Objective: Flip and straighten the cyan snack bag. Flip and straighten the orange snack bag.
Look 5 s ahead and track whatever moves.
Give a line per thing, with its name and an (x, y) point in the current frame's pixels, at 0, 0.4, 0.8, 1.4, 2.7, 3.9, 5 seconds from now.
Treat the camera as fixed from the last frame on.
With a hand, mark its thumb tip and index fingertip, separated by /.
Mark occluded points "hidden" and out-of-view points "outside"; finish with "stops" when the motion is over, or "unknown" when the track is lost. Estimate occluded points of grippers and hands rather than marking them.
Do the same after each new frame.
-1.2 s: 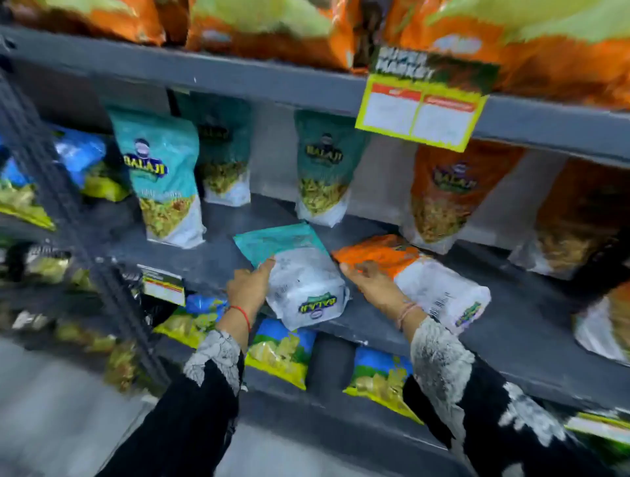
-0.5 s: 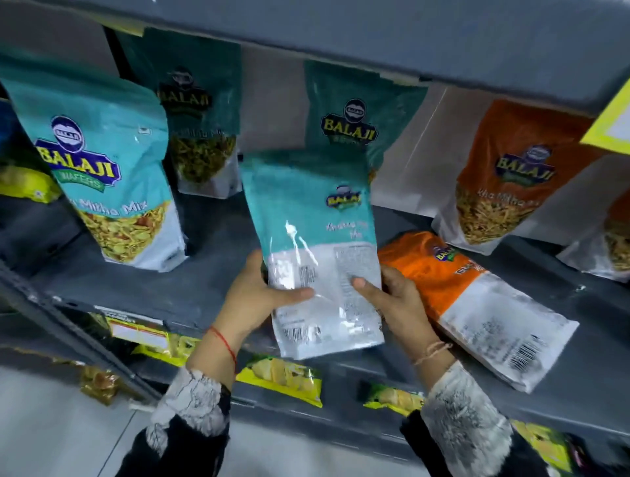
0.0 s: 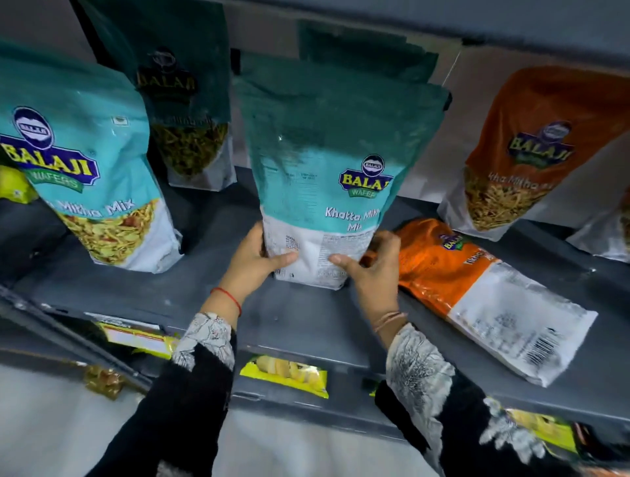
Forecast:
cyan Balaji snack bag: (327, 177) (315, 216) (328, 180) (315, 196) stops
orange Balaji snack bag: (487, 295) (487, 295) (487, 295) (487, 295) (540, 214) (545, 214) (624, 309)
left hand: (300, 259)/(288, 221) (310, 302)/(303, 283) (303, 281)/(290, 230) (299, 282)/(268, 261) (506, 287)/(484, 248) (491, 315)/(479, 262) outside
right hand: (332, 255)/(366, 238) (290, 288)/(329, 260) (336, 282)/(342, 252) (401, 286)/(415, 259) (545, 283)/(590, 268) (517, 312)/(531, 280) outside

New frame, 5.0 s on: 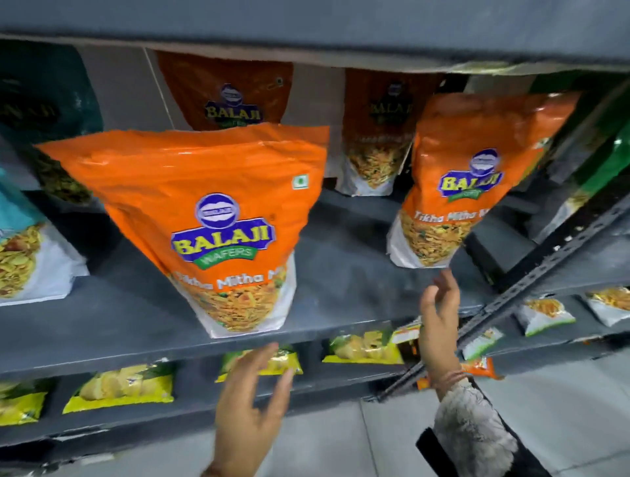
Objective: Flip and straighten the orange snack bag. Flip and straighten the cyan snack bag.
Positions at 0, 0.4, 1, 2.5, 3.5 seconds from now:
cyan Balaji snack bag: (30, 246) (30, 246) (30, 246) outside outside
orange Balaji snack bag: (466, 182) (443, 177) (476, 220) hidden hidden
left hand: (292, 376)/(283, 349) (387, 227)/(390, 237) (416, 271)/(393, 271) (3, 320)/(3, 272) outside
right hand: (425, 281)/(438, 266) (483, 224)/(462, 230) (505, 280)/(477, 263) (44, 315)/(88, 257) outside

